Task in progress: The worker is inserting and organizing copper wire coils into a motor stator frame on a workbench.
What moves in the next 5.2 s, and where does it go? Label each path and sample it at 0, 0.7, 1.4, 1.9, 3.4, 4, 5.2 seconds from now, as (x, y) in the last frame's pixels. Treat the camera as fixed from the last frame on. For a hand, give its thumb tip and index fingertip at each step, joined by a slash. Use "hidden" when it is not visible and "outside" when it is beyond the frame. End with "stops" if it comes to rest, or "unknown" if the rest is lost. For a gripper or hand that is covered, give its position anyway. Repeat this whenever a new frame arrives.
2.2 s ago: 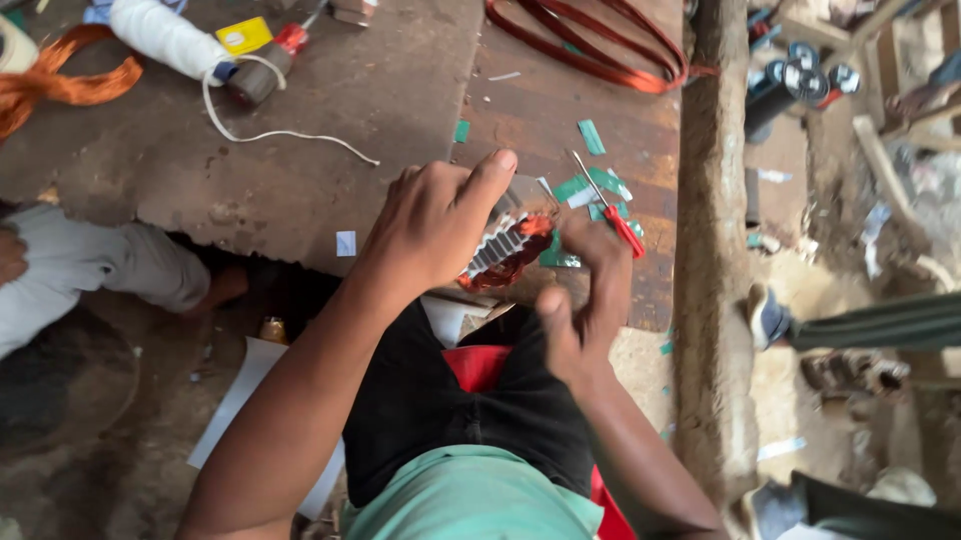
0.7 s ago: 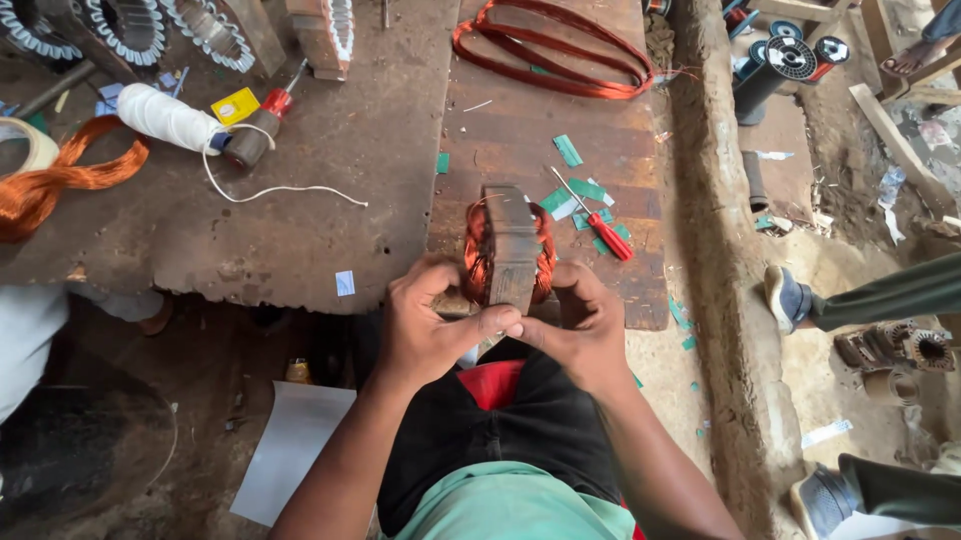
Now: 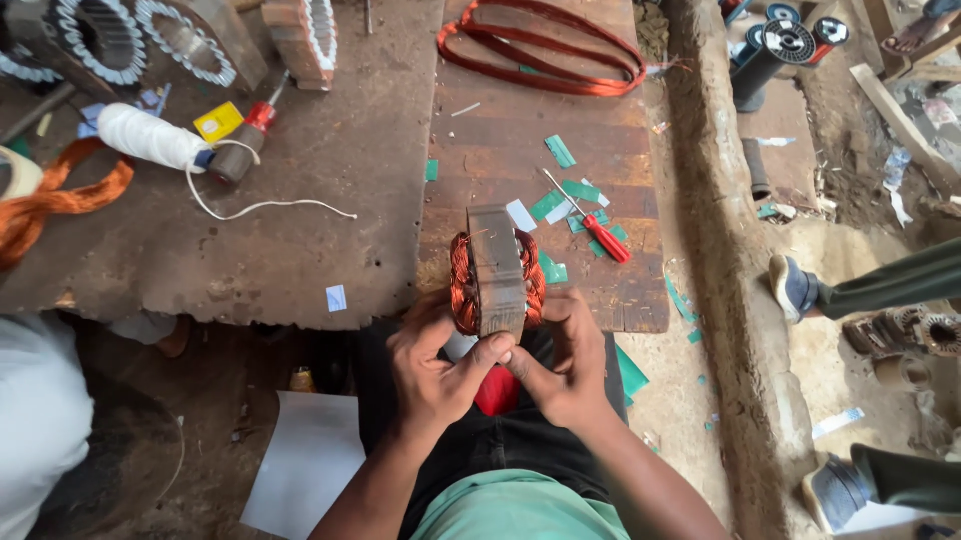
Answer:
stator core with copper windings: (495, 273) (467, 251) (476, 258) (459, 254) (459, 254) (459, 254) (472, 276)
copper wire coil loop: (541, 52) (541, 52) (538, 57) hidden (601, 370) (701, 359) (619, 324)
left hand: (508, 335)/(491, 315) (457, 238)/(462, 250) (446, 269)/(446, 261) (382, 263)/(372, 233) (482, 399)/(496, 422) (489, 420)/(490, 403) (444, 265)/(462, 254)
right hand: (497, 351)/(522, 316) (490, 282)/(493, 270) (625, 68)/(649, 88) (910, 19)/outside (494, 468)/(492, 442) (570, 416)/(569, 379) (504, 329)/(511, 313)

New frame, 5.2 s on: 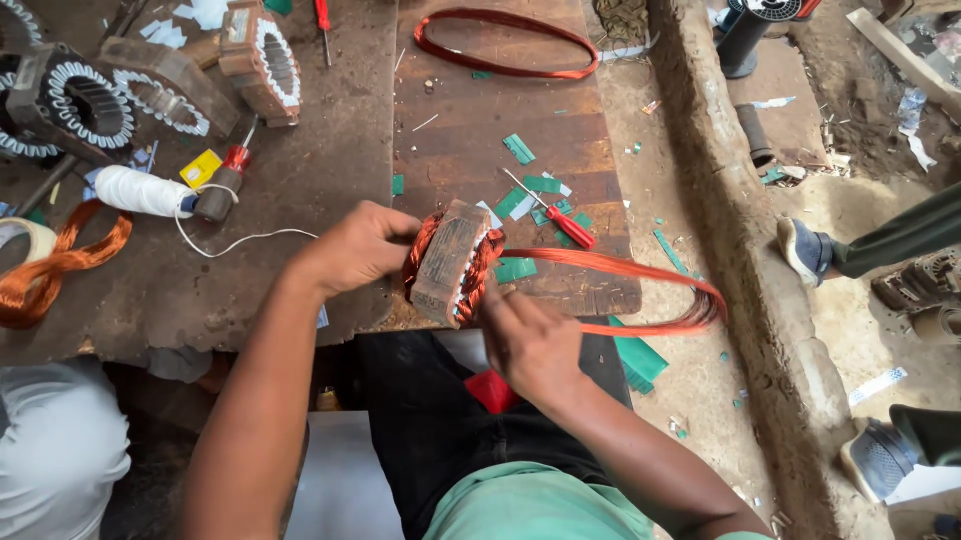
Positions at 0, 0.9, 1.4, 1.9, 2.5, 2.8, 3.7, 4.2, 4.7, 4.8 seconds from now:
copper wire coil loop: (608, 291) (587, 284) (582, 285) (595, 292) (617, 323) (616, 319) (571, 324) stops
small red-handled screwdriver: (556, 214) (556, 214) (556, 214) (556, 214) (556, 214) (556, 214) (541, 196) (522, 155) stops
green insulation paper strip: hidden hidden hidden hidden hidden hidden hidden (630, 226) (508, 371) (505, 373)
left hand: (427, 258)/(444, 246) (427, 284)/(446, 269) (422, 283)/(442, 265) (429, 276)/(432, 260) (409, 275)/(421, 258) (423, 282)/(423, 252) (436, 276)/(431, 244) (379, 317)/(373, 303) (493, 382)/(488, 358) (492, 383)/(487, 361)
right hand: (488, 310)/(489, 293) (483, 312)/(498, 302) (487, 312)/(499, 297) (497, 324)/(493, 309) (494, 291)/(498, 276) (493, 287)/(497, 274) (587, 223)/(594, 204) (636, 236)/(639, 241) (512, 389)/(512, 364) (512, 385)/(510, 362)

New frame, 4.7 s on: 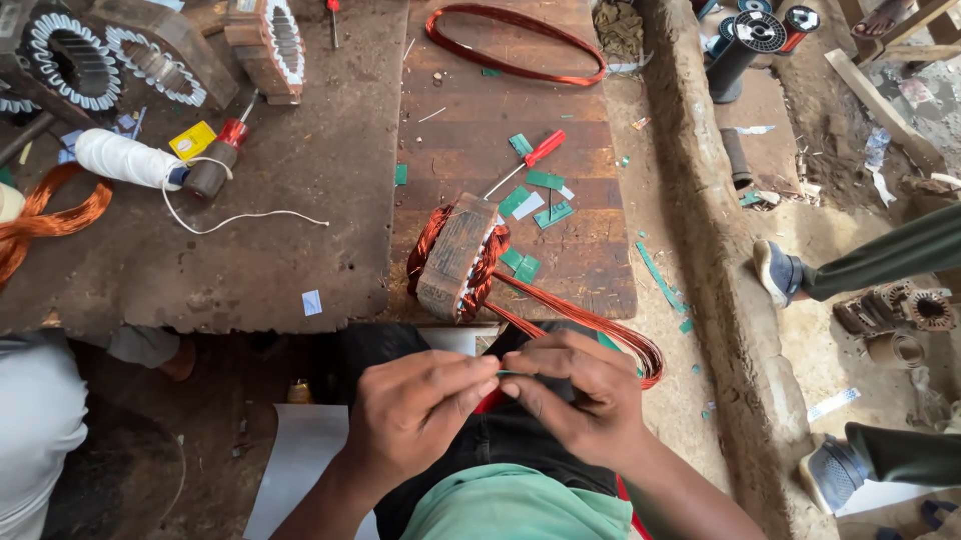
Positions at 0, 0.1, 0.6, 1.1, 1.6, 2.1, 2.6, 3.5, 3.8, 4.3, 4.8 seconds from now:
green insulation paper strip: (506, 374) (504, 375) (512, 368) (495, 274) hidden hidden hidden hidden hidden hidden hidden
green insulation paper strip: (554, 214) (554, 214) (554, 214) (554, 214) (554, 214) (547, 217) (538, 242) (513, 306) (492, 296) hidden hidden
left hand: (490, 384)/(488, 359) (490, 384)/(488, 361) (493, 386)/(498, 366) (427, 231)/(432, 217) (438, 257)/(444, 249) (440, 254)/(444, 239) (498, 362)/(505, 323) (413, 254)/(412, 242) (422, 269)/(438, 246) (421, 272)/(429, 256) (408, 271)/(424, 251)
right hand: (509, 392)/(511, 366) (509, 387)/(509, 364) (520, 387)/(524, 368) (499, 287)/(505, 268) (497, 294)/(491, 275) (567, 210)/(608, 174) (584, 337)/(589, 336) (527, 331)/(529, 311) (489, 307)/(496, 300) (481, 311)/(489, 296) (484, 315)/(476, 306)

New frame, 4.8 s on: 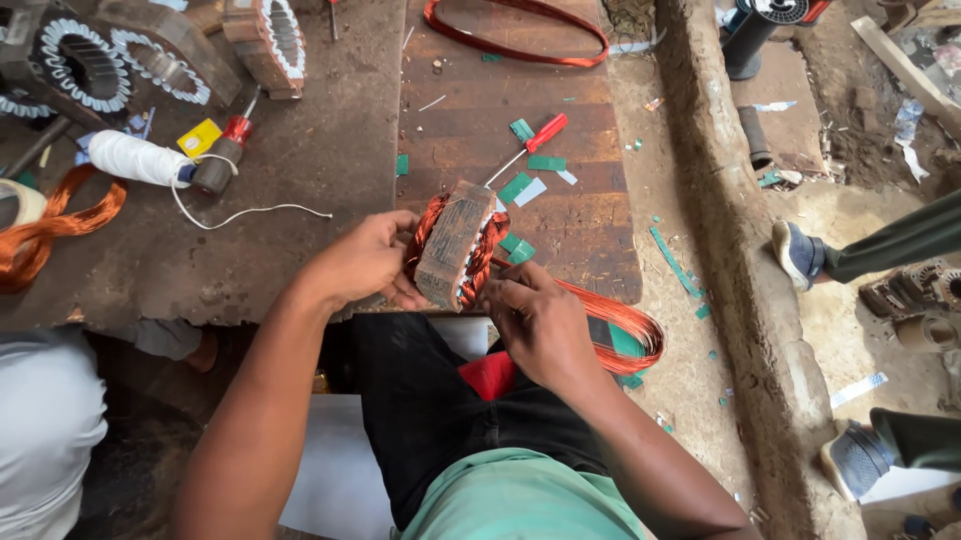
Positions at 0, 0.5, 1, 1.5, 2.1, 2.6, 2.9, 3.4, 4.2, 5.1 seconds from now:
stator core with copper windings: (458, 246) (457, 247) (464, 229) (464, 229) (464, 229) (464, 229) (478, 237) (475, 247) stops
copper wire coil loop: (598, 320) (593, 322) (523, 282) (602, 327) (593, 292) (583, 255) (560, 250) (558, 263) (542, 268) (543, 268)
left hand: (417, 261)/(434, 241) (379, 274)/(381, 265) (688, 346)/(693, 318) (721, 377)/(684, 366) (648, 220)/(637, 220) (587, 229)/(554, 236) (473, 145)/(473, 135) (457, 274)/(466, 263) (449, 271)/(461, 233) (427, 271)/(451, 247)
right hand: (494, 304)/(486, 294) (488, 305)/(482, 294) (603, 388)/(585, 355) (615, 401)/(599, 351) (511, 314)/(511, 302) (517, 329)/(504, 312) (509, 305)/(501, 290) (502, 291)/(500, 279) (499, 305)/(501, 296) (499, 308)/(502, 298)

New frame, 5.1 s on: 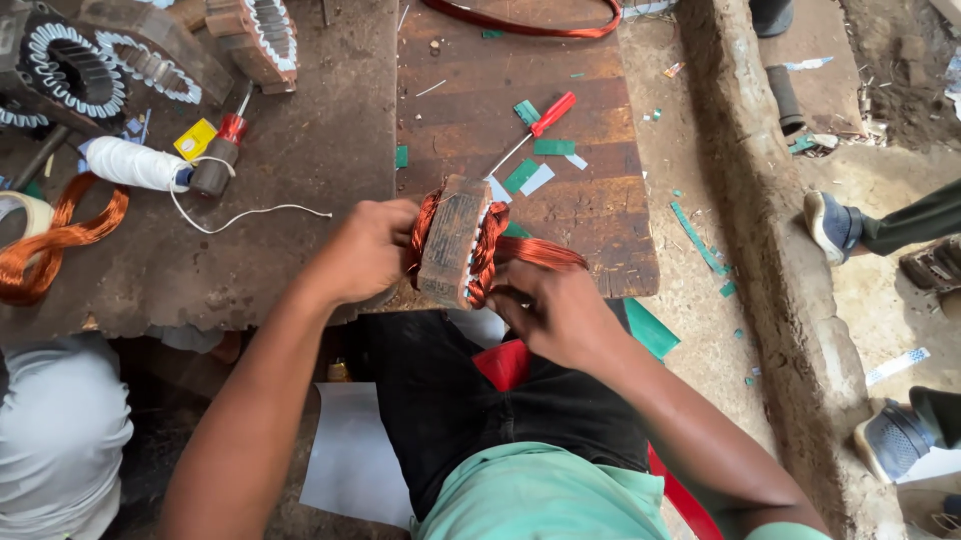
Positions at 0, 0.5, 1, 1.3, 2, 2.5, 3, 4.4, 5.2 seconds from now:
copper wire coil loop: (541, 258) (532, 265) (539, 262) (538, 249) (519, 267) hidden hidden (518, 297) (517, 306)
left hand: (423, 264)/(447, 238) (432, 251)/(432, 233) (430, 254)/(445, 240) (430, 250)/(445, 232) (407, 223)/(440, 226) (445, 246)/(465, 247) (451, 241)/(465, 244) (429, 238)/(440, 226) (434, 246)/(448, 229)
right hand: (497, 302)/(499, 291) (487, 305)/(485, 295) (486, 301)/(483, 288) (528, 296)/(494, 274) (527, 295)/(532, 194) (510, 297)/(500, 260) (500, 294)/(502, 255) (540, 292)/(533, 266) (496, 290)/(487, 280)

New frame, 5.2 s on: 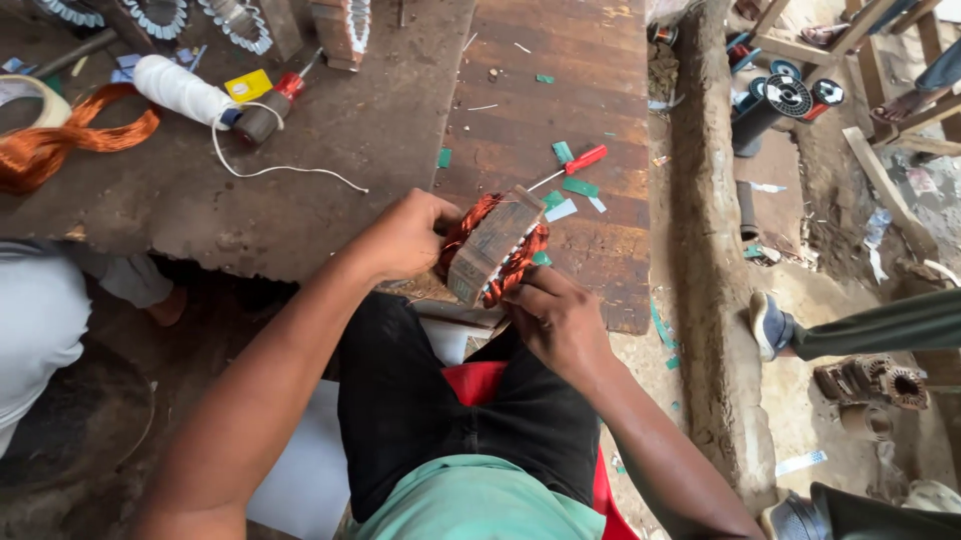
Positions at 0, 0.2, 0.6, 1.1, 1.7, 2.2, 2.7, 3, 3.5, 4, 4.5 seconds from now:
stator core with copper windings: (494, 247) (494, 252) (479, 261) (448, 282) (477, 269) (466, 270) (486, 271) stops
copper wire coil loop: (530, 327) (530, 329) (528, 333) (550, 269) (561, 291) (540, 280) (528, 280) (528, 275) stops
left hand: (461, 254)/(476, 242) (466, 245)/(478, 233) (489, 209)/(506, 221) (475, 249)/(473, 215) (491, 216)/(502, 225) (478, 208)/(487, 226) (457, 270)/(468, 275) (464, 271)/(470, 277) (466, 278)/(489, 270) (467, 291)/(502, 259) (465, 294)/(500, 260)
right hand: (512, 308)/(508, 297) (513, 313)/(509, 296) (545, 297)/(543, 273) (594, 321)/(559, 282) (583, 282)/(545, 315) (566, 305)/(527, 307) (497, 329)/(505, 324) (500, 319)/(517, 322) stops

